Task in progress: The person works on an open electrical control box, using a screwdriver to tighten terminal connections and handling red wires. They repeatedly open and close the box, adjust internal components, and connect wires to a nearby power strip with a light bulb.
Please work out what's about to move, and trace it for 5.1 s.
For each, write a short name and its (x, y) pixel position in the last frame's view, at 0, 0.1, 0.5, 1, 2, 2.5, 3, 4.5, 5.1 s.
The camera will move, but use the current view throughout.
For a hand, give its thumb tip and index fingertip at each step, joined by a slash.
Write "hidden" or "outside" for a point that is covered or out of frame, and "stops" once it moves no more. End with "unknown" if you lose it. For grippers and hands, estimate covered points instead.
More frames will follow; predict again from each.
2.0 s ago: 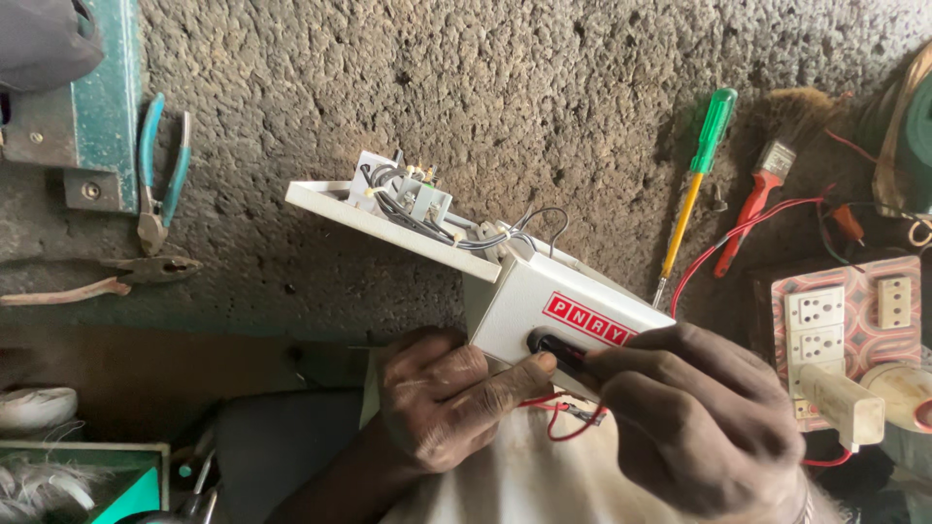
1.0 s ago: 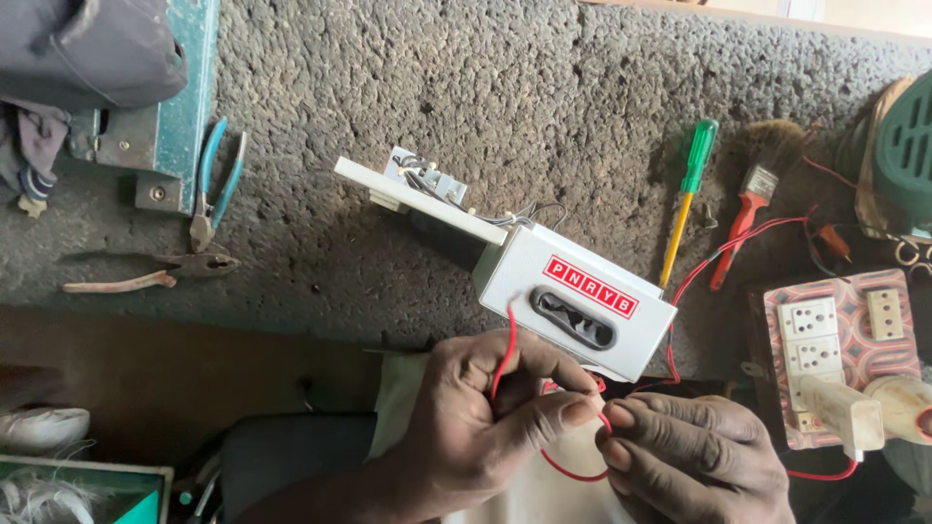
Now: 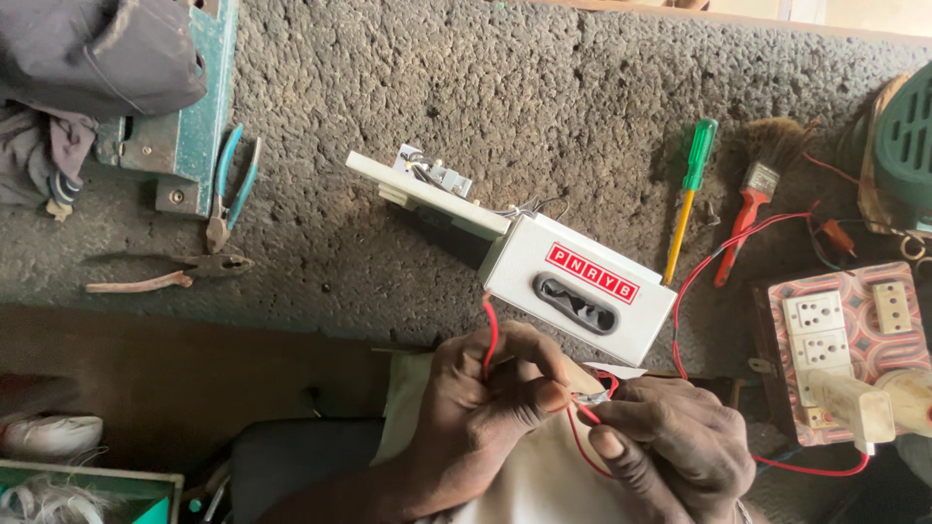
red wire with two stripped leads: (580, 410) (574, 410) (588, 420) (589, 424) (628, 373) (631, 359) (606, 351) (608, 371) (616, 369)
left hand: (568, 395)/(561, 386) (539, 371)/(541, 367) (575, 404)/(570, 407) (569, 402)/(567, 401) (557, 333)/(564, 285) (552, 329)/(570, 310) (565, 359)/(571, 334) (567, 374)/(570, 348) (563, 373)/(570, 343)
right hand: (595, 435)/(605, 417) (604, 438)/(613, 420) (606, 428)/(621, 406) (674, 483)/(642, 459) (676, 357)/(692, 336) (662, 351)/(684, 326) (636, 368)/(630, 347) (597, 370)/(589, 336) (593, 367)/(590, 311)

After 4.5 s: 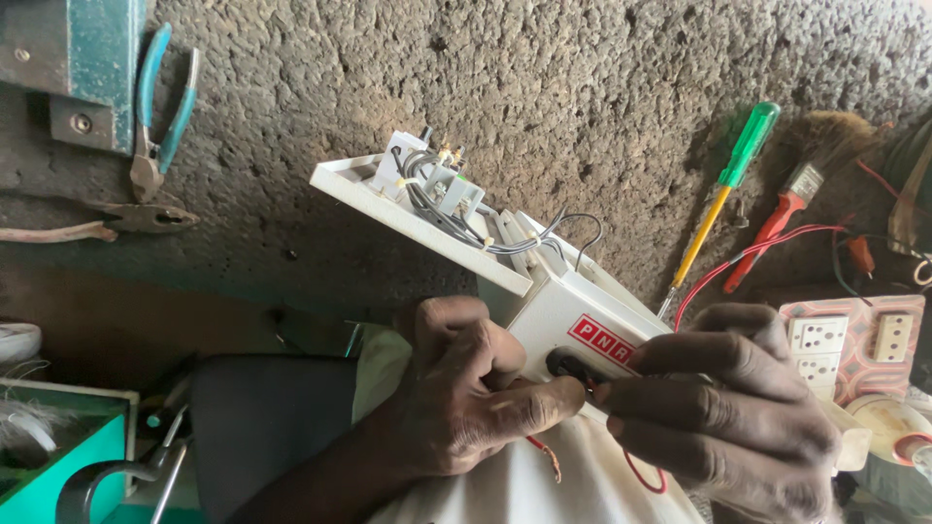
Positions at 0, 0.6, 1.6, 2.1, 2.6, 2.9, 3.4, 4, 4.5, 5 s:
red wire with two stripped leads: (629, 458) (636, 450) (584, 451) (594, 429) (613, 438) (624, 439) (620, 433) (658, 489) (655, 443) (632, 442)
left hand: (566, 418)/(578, 398) (562, 419)/(580, 393) (532, 424)/(506, 373) (485, 384)/(484, 362) (529, 406)/(560, 387) (534, 435)/(585, 400) (571, 425)/(596, 417) (652, 452)/(709, 395) (635, 358)/(737, 301) (554, 371)/(594, 346)
right hand: (618, 463)/(614, 414) (606, 437)/(620, 381) (599, 395)/(621, 391) (632, 371)/(648, 367) (639, 367)/(658, 368) (635, 372)/(658, 366) (632, 385)/(655, 372) (638, 381)/(660, 369) (642, 366)/(659, 366) (641, 369)/(649, 366)

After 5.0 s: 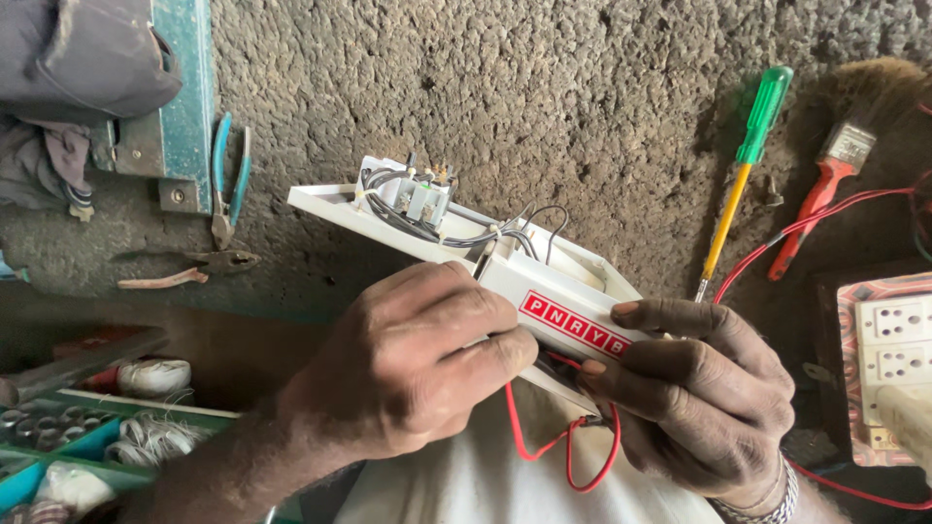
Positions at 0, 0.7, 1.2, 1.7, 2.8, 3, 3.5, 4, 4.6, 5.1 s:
white metal control box with hinged lid: (504, 268) (504, 268) (504, 268) (504, 268) (484, 288) (467, 301) (514, 211) (538, 139) (546, 130) (534, 130)
red wire with two stripped leads: (569, 435) (607, 424) (596, 443) (593, 437) (540, 458) (521, 480) (527, 417) (521, 330) (527, 327) (541, 319)
left hand: (489, 367)/(516, 342) (513, 342)/(510, 347) (506, 375)/(515, 360) (497, 389)/(517, 353) (488, 379)/(474, 376) (473, 395)/(445, 413) (494, 319)/(471, 319) (509, 270)/(503, 265) (531, 278)/(512, 264) (532, 273)/(531, 258)
right hand: (602, 368)/(590, 362) (597, 368)/(598, 363) (589, 373)/(591, 368) (596, 372)/(588, 368) (540, 425)/(528, 400) (515, 445)/(504, 432) (539, 356)/(502, 357) (551, 301)/(537, 282) (539, 289)/(532, 266) (542, 288)/(517, 262)

